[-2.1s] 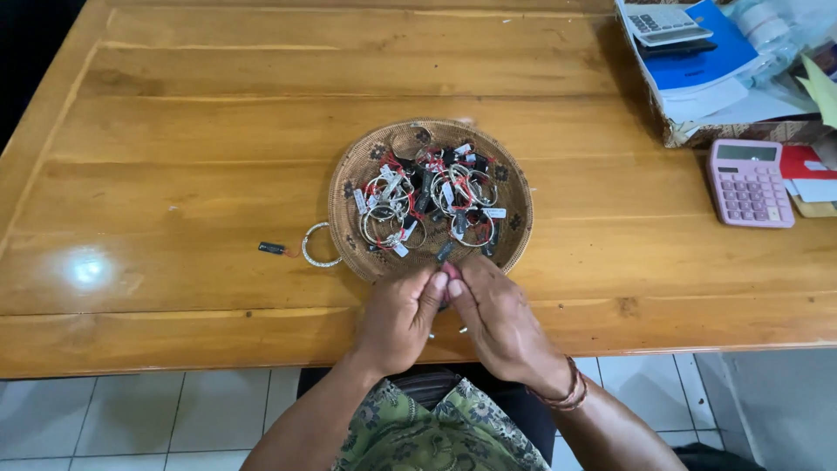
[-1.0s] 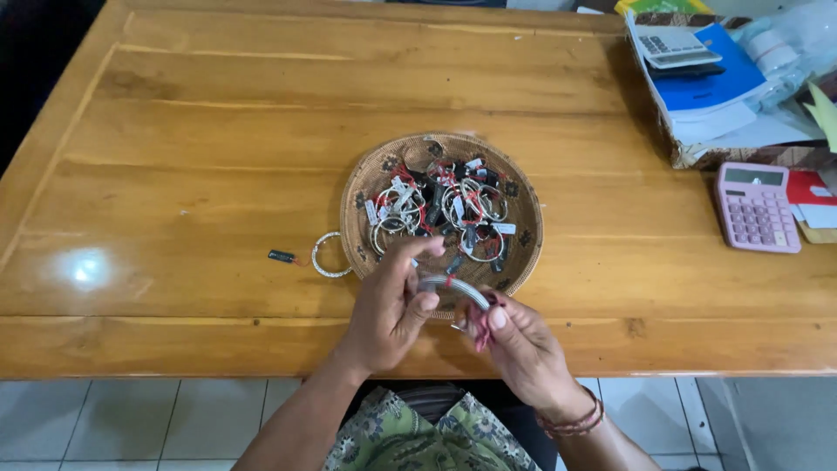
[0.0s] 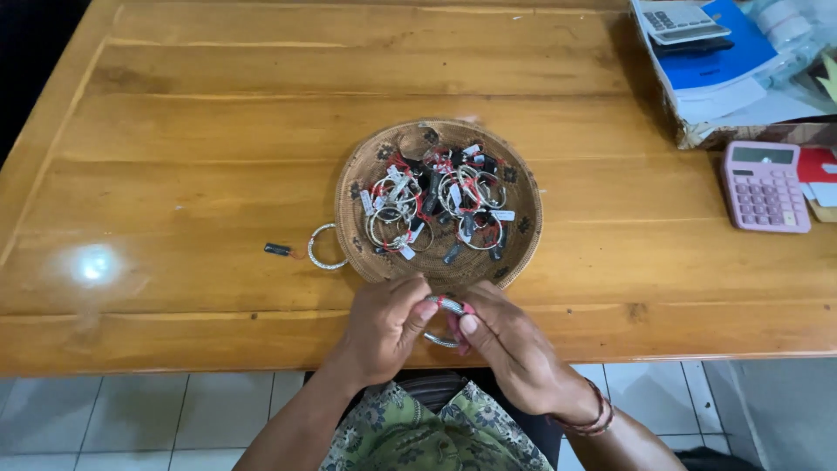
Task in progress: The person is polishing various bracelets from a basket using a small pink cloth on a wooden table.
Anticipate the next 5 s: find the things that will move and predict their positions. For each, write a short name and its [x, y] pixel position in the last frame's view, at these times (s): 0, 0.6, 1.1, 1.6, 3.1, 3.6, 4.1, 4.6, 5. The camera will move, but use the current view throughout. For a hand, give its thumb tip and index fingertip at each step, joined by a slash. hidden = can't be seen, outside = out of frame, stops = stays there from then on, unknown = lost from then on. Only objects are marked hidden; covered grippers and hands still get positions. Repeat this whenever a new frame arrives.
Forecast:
silver cuff bracelet: [443, 319] [437, 350] [433, 345] [436, 337] [422, 324] [420, 276] [412, 301] [410, 306] [403, 295]
small pink polishing cloth: [462, 323] [451, 345] [446, 318] [451, 328] [448, 312] [428, 301] [408, 291] [410, 289] [416, 277]
left hand: [432, 305]/[418, 320] [453, 335]/[419, 341] [437, 316]/[422, 328] [427, 313]/[419, 331] [410, 294]/[398, 331] [433, 292]/[440, 282] [399, 289]/[418, 309] [404, 277]/[421, 305] [389, 277]/[391, 313]
right hand: [464, 316]/[458, 343] [455, 341]/[437, 361] [450, 330]/[450, 333] [453, 328]/[445, 348] [440, 325]/[450, 331] [429, 315]/[436, 317] [408, 292]/[401, 267] [430, 294]/[409, 267] [423, 284]/[410, 265]

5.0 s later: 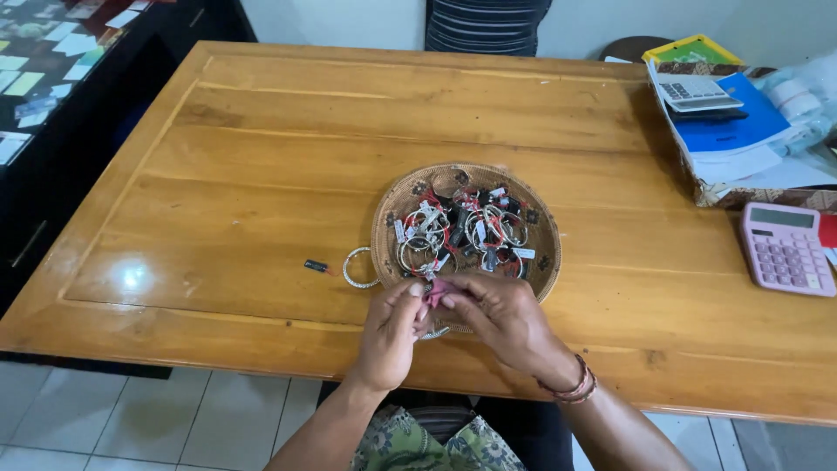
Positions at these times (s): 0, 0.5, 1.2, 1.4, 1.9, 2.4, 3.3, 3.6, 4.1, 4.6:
silver cuff bracelet: [426, 309] [429, 305] [424, 308] [418, 308] [435, 294] [439, 285] [455, 281] [460, 269] [463, 278] [474, 287]
small pink polishing cloth: [439, 293] [442, 286] [427, 285] [436, 293] [457, 276] [462, 264] [465, 259] [470, 263] [469, 262] hidden
left hand: [415, 291]/[414, 326] [421, 285]/[414, 319] [414, 286]/[418, 318] [405, 285]/[405, 315] [424, 269]/[423, 294] [437, 262]/[452, 279] [454, 258]/[453, 261] [449, 256]/[454, 259] [461, 260]/[462, 269] [460, 255]/[463, 272]
right hand: [445, 300]/[435, 283] [450, 290]/[463, 307] [438, 287]/[432, 296] [446, 289]/[440, 300] [467, 277]/[451, 280] [467, 263]/[448, 260] [465, 262]/[469, 270] [478, 263]/[460, 255] [472, 266]/[474, 275] [477, 260]/[480, 281]

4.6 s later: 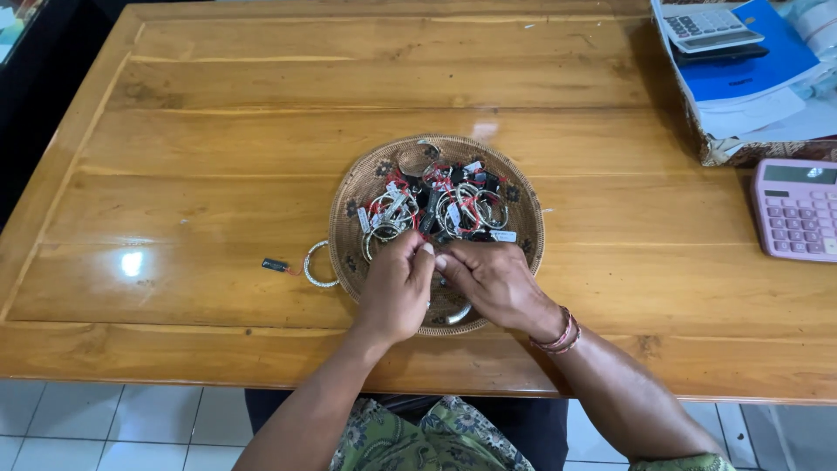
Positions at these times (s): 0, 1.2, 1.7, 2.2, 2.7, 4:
silver cuff bracelet: [445, 284] [439, 257] [434, 262] [421, 240] [437, 256] [425, 239]
left hand: [428, 248]/[434, 266] [434, 257]/[436, 246] [436, 260]/[433, 253] [403, 241]/[408, 232] [427, 258]/[440, 239] [418, 252]/[423, 222]
right hand: [445, 255]/[451, 278] [451, 252]/[450, 253] [449, 259]/[449, 261] [448, 256]/[449, 245] [447, 253]/[449, 250] [446, 256]/[438, 241]

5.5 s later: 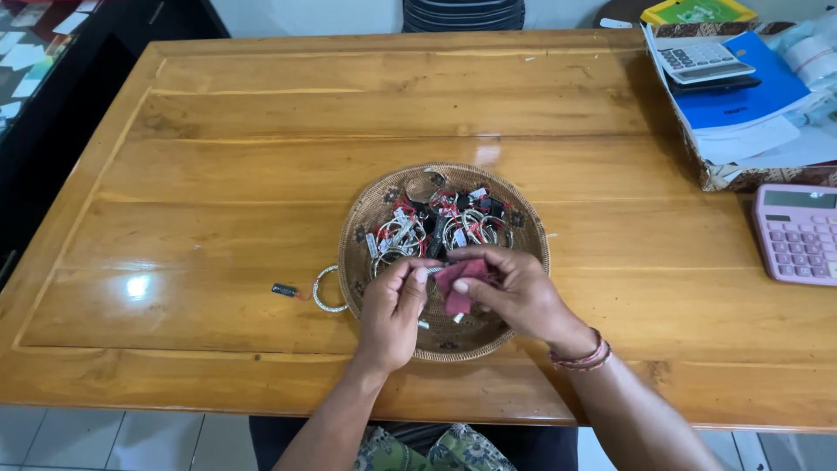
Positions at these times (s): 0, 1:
right hand: [453, 286]/[444, 265] [455, 297]/[435, 285]

